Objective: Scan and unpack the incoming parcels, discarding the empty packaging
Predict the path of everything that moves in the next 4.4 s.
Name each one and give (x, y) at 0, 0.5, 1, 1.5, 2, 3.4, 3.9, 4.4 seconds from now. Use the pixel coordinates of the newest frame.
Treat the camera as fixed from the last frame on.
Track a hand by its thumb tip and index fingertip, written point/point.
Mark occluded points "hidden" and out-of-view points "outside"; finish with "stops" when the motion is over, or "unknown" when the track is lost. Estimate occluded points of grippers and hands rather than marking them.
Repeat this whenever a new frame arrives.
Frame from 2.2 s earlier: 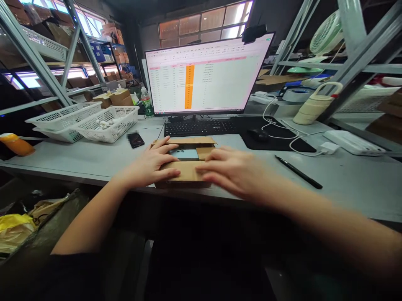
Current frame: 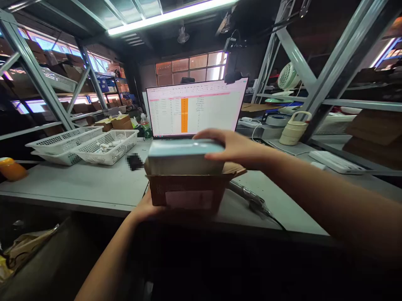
brown cardboard box: (188, 191) (69, 172) (85, 174) (89, 179) stops
light blue product box: (186, 157) (184, 175) (176, 191) (176, 191) (176, 191) hidden (146, 168) hidden
grey barcode scanner: (248, 196) (248, 196) (248, 196) (186, 168) (210, 164) (220, 186) stops
left hand: (169, 207)/(163, 183) (84, 191)/(56, 191) (100, 191)/(60, 197) (128, 202)/(99, 194) (169, 216)/(163, 201) unknown
right hand: (206, 155)/(194, 140) (207, 168)/(199, 171) (220, 183)/(221, 163) (184, 174)/(177, 162) (203, 167)/(199, 155) (248, 154)/(249, 151) stops

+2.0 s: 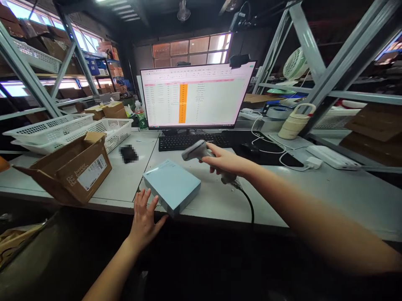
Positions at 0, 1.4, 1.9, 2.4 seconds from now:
light blue product box: (172, 186) hidden (139, 161) hidden
grey barcode scanner: (209, 158) (216, 179) stops
right hand: (202, 161)/(197, 148) (247, 147)/(247, 143) stops

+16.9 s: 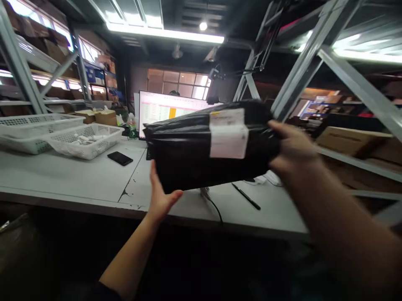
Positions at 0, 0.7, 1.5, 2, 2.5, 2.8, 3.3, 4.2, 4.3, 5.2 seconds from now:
grey barcode scanner: (205, 192) (200, 178) (210, 167) (203, 181) (203, 187) stops
black plastic mailer bag: (210, 146) (141, 173) (147, 173) (145, 175) (138, 181) (143, 181) (145, 179) (158, 174) (158, 173) (133, 186)
slim black knife: (247, 196) (247, 196) (247, 196) (247, 196) (247, 196) (247, 196) (249, 197) (254, 199) (250, 197) (197, 167)
left hand: (180, 188)/(150, 161) (130, 182)/(110, 171) (137, 189)/(112, 176) (125, 181)/(110, 173) (115, 186)/(106, 178) (117, 183)/(106, 175) (117, 184)/(105, 175) (117, 170)/(108, 170) (116, 165)/(109, 172) (147, 210)/(162, 204)

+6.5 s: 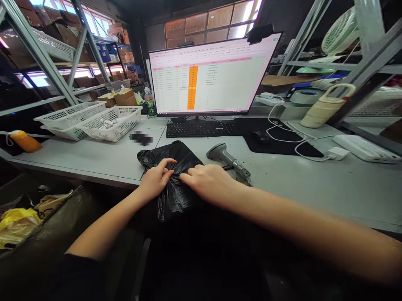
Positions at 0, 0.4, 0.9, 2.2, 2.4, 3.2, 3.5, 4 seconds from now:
black plastic mailer bag: (173, 177) (177, 176) (176, 180) (177, 179) (179, 179) (183, 178) (181, 175) (174, 177)
flat off-white box: hidden hidden hidden (186, 190) (187, 188) (189, 189) (187, 189) (175, 197)
left hand: (172, 171)/(175, 164) (170, 175)/(174, 169) (174, 178)/(182, 170) (180, 230)/(183, 209) (178, 221)/(178, 209) (174, 219)/(166, 205) (165, 205)/(150, 203) (158, 223)/(155, 209)
right hand: (192, 178)/(189, 181) (234, 151)/(231, 156) (226, 164)/(222, 157) (215, 206)/(216, 210) (211, 207)/(215, 211) (187, 232)/(200, 223) (204, 220)/(217, 233) (219, 206)/(217, 203)

